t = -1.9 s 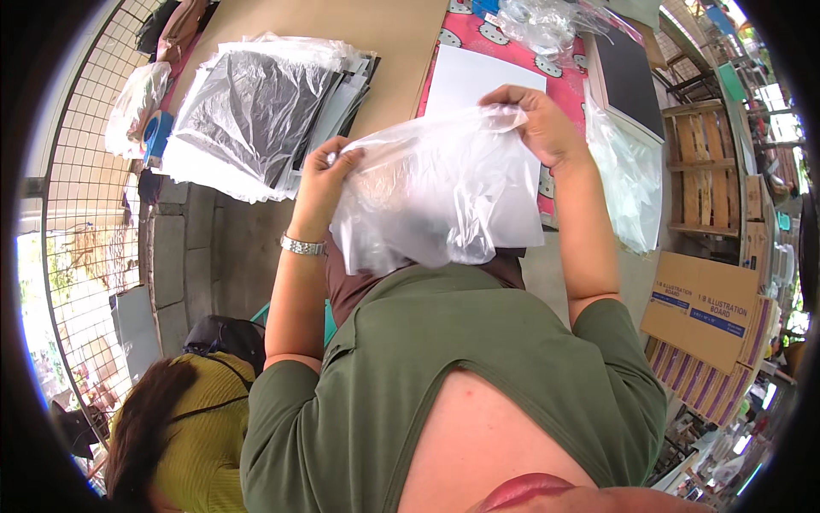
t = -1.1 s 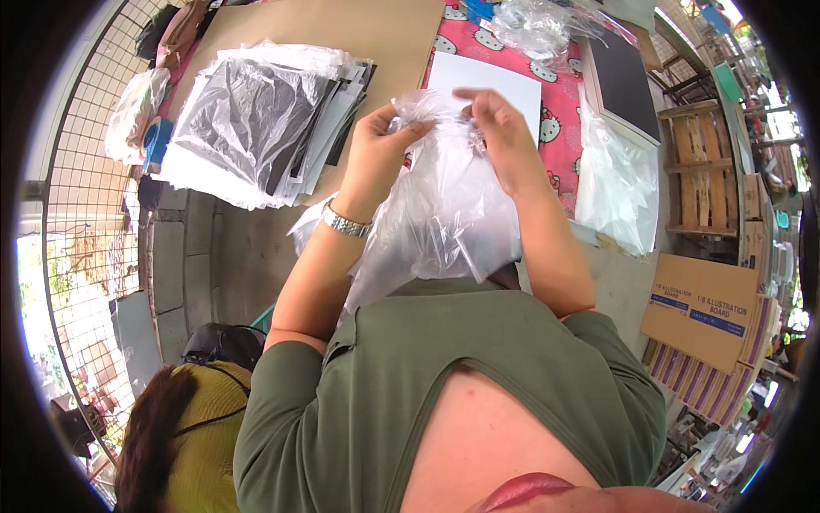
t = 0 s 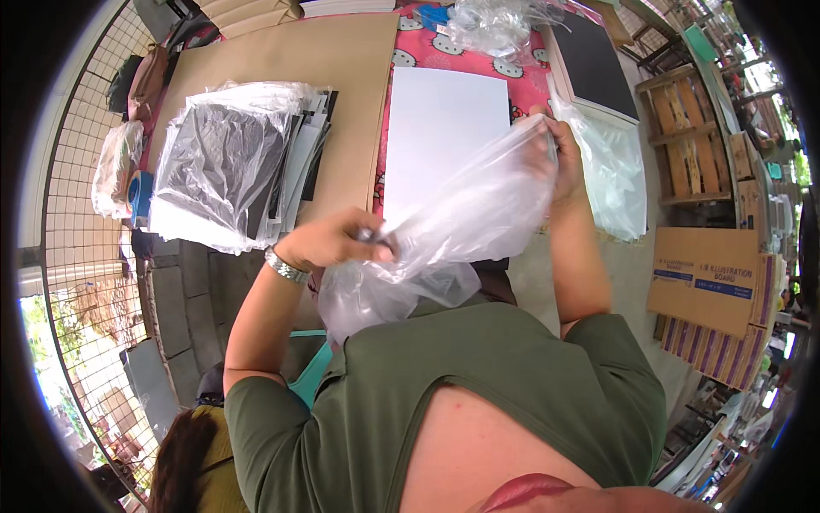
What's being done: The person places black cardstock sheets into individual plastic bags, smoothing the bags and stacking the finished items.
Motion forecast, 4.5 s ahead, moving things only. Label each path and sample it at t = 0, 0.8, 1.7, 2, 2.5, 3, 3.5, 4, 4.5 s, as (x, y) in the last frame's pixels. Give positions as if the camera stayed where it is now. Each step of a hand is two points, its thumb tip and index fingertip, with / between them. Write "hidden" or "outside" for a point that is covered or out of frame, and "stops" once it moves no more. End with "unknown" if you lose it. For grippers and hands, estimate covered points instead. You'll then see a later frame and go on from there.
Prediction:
white cardstock sheet: (446, 151) (446, 151) (459, 159) (467, 111) (458, 110) (418, 198) (397, 201) (303, 112) (208, 178)
clear plastic bag: (474, 199) (451, 129) (469, 67) (476, 57) (458, 106) (415, 202) (392, 207) (305, 118) (208, 178)
clear plastic bag: (378, 295) (391, 241) (434, 151) (400, 143) (404, 207) (382, 262) (362, 312) (350, 232) (284, 218)
left hand: (373, 244)/(378, 241) (367, 124)/(380, 127) (412, 37)/(406, 50) (361, 10)/(380, 15) (360, 169)/(370, 171) (372, 278)/(378, 283) (342, 278)/(346, 272) (280, 226)/(281, 218) (244, 236)/(224, 247)
right hand: (531, 126)/(525, 138) (541, 110)/(531, 99) (539, 67)/(533, 68) (630, 61)/(602, 29) (527, 177)/(525, 169) (486, 283)/(487, 278) (483, 291)/(479, 284) (460, 252)/(449, 239) (446, 226)/(436, 214)

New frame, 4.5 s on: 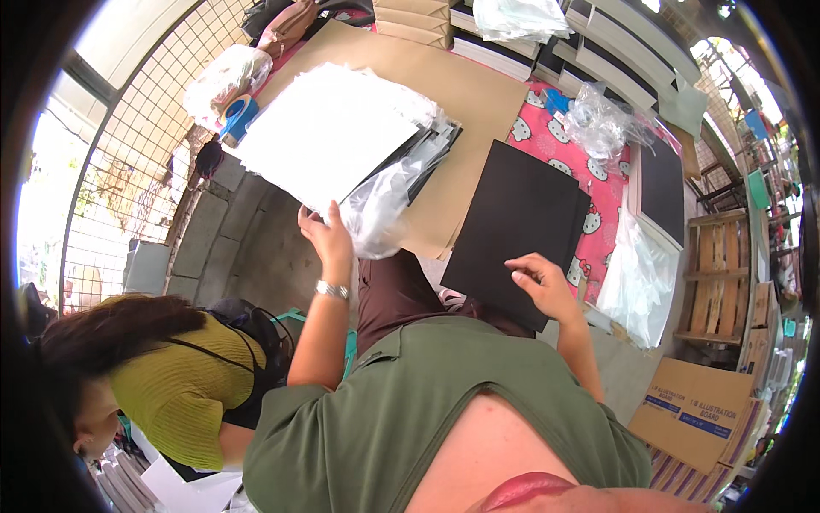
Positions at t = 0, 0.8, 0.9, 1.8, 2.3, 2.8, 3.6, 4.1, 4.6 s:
white cardstock sheet: (331, 139) (354, 139) stops
clear plastic bag: (331, 139) (354, 139) stops
black cardstock sheet: (512, 231) (512, 231) (512, 231) (512, 231) (512, 231) (512, 231) (532, 241) (601, 162) (573, 122)
clear plastic bag: (382, 208) (488, 265) (488, 268) (530, 271) (530, 269) (531, 228) (542, 170) (607, 122) (566, 100)
left hand: (340, 204)/(314, 203) (474, 242)/(484, 212) (484, 240)/(489, 221) (461, 301)/(465, 289) (468, 253)/(483, 248) (466, 196)/(481, 204) (508, 134)/(502, 139) (515, 61)/(514, 75) (475, 67)/(479, 73)
right hand: (519, 273)/(513, 260) (517, 231)/(514, 231) (520, 217)/(516, 220) (607, 232)/(602, 212) (599, 234)/(592, 221) (607, 213)/(599, 201) (583, 186)/(584, 192) (701, 161)/(690, 143) (634, 155)/(638, 142)

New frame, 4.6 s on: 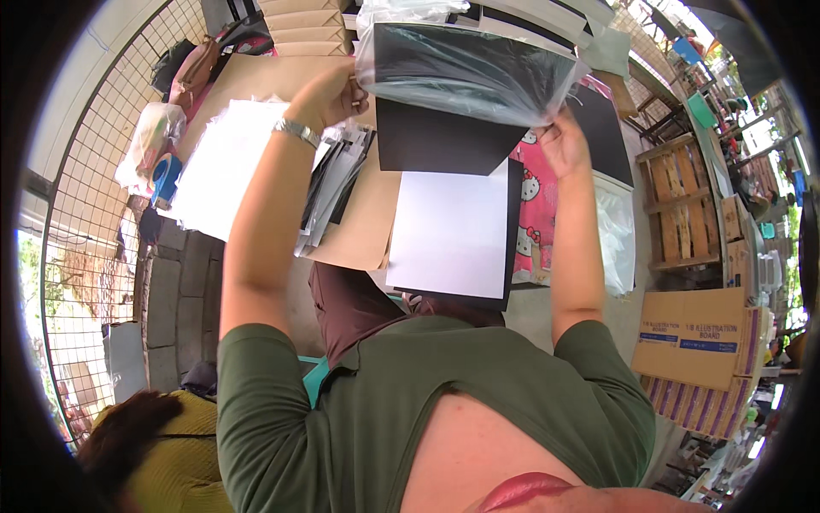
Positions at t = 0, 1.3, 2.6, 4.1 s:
black cardstock sheet: (459, 100) (448, 233) (249, 163) (248, 173)
clear plastic bag: (466, 74) (450, 236) (247, 165) (247, 176)
left hand: (363, 68)/(368, 74) (353, 254)/(361, 257) (276, 192)/(247, 184) (436, 251)/(441, 245)
right hand: (552, 110)/(554, 95) (492, 302)/(488, 303) (591, 243)/(604, 238) (542, 233)/(547, 217)

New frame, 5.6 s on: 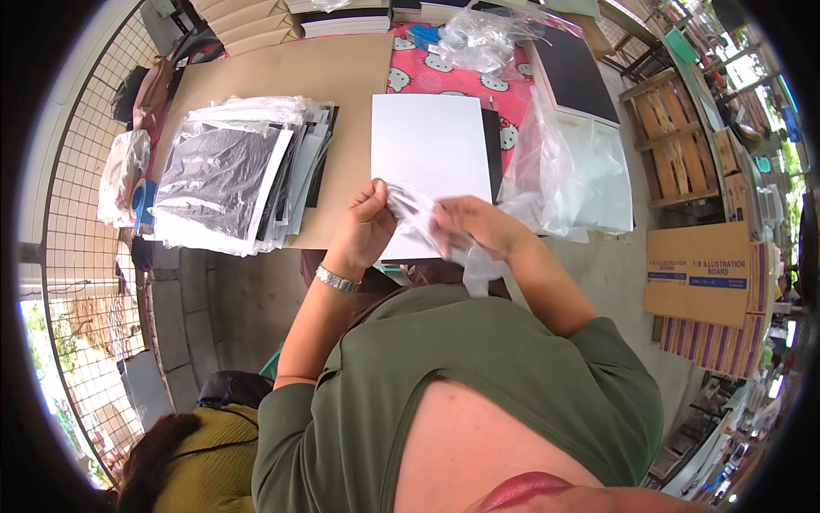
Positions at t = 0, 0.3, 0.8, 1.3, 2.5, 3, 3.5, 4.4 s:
white cardstock sheet: (430, 167) (430, 167) (430, 167) (432, 175) (446, 179) (437, 151) (411, 141) (401, 211)
clear plastic bag: (448, 233) (405, 231) (459, 161) (425, 119) (457, 161) (446, 137) (420, 114) (400, 199)
left hand: (381, 181)/(392, 192) (330, 178)/(365, 178) (381, 187)/(391, 183) (355, 106)/(360, 107) (349, 176)/(361, 172) (358, 183)/(368, 184) (333, 55)/(334, 53) (372, 256)/(350, 233)
right hand: (438, 226)/(426, 230) (494, 241)/(473, 233) (516, 124)/(506, 123) (473, 98)/(472, 89) (576, 147)/(557, 133) (523, 138)/(505, 130) (543, 34)/(532, 27) (448, 242)/(458, 197)

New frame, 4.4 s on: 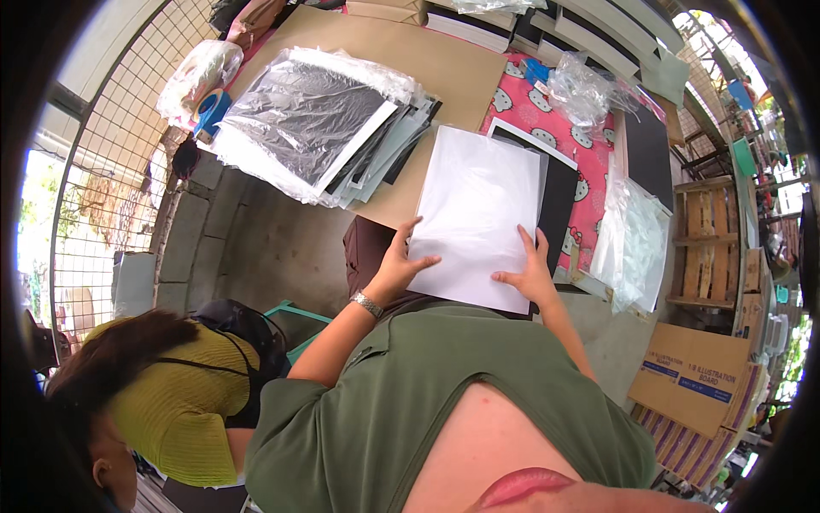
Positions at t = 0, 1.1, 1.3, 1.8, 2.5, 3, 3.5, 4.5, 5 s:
white cardstock sheet: (477, 218) (492, 220) (488, 220) (464, 224) (320, 84) (308, 119) stops
clear plastic bag: (477, 208) (491, 217) (488, 218) (463, 222) (320, 84) (308, 119) stops
left hand: (431, 248)/(418, 219) (418, 255)/(422, 232) (411, 253)/(414, 246) (401, 238)/(410, 236) (321, 146)/(300, 132) (359, 172)/(332, 155) (485, 230)/(490, 225) (472, 233)/(475, 230) (457, 231)/(460, 229)
right hand: (503, 263)/(526, 227) (538, 312)/(533, 308) (537, 314)/(534, 311) (528, 312)/(525, 312) (636, 251)/(651, 244) (608, 267)/(617, 264) (556, 271)/(548, 265) (626, 267)/(630, 265) (604, 247)/(607, 246)

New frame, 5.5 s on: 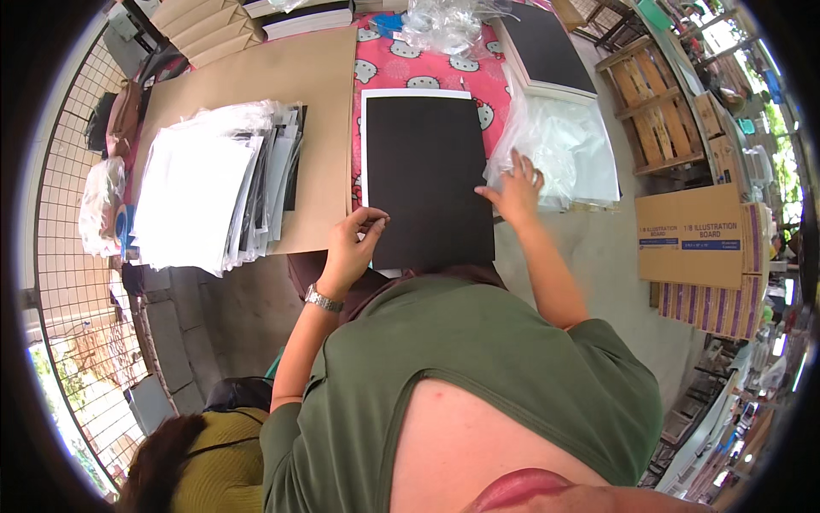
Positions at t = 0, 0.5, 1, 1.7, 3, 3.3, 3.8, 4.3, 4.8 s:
black cardstock sheet: (428, 180) (428, 180) (428, 180) (428, 180) (429, 192) (425, 177) (392, 123) (417, 227) (449, 273)
clear plastic bag: (525, 154) (457, 246) (456, 215) (446, 189) (421, 110) (419, 81) (398, 25) (417, 224) (444, 279)
left hand: (381, 222)/(384, 218) (426, 236)/(427, 210) (400, 191)/(378, 196) (375, 182)/(395, 186) (361, 103)/(360, 106) (347, 78)/(341, 83) (266, 23)/(274, 27) (306, 227)/(311, 211) (343, 263)/(347, 239)
right hand: (490, 181)/(507, 169) (430, 219)/(426, 215) (440, 163)/(443, 174) (513, 136)/(502, 133) (476, 103)/(476, 95) (488, 60)/(487, 61) (538, 25)/(524, 14) (533, 190)/(512, 186) (506, 216)/(498, 205)

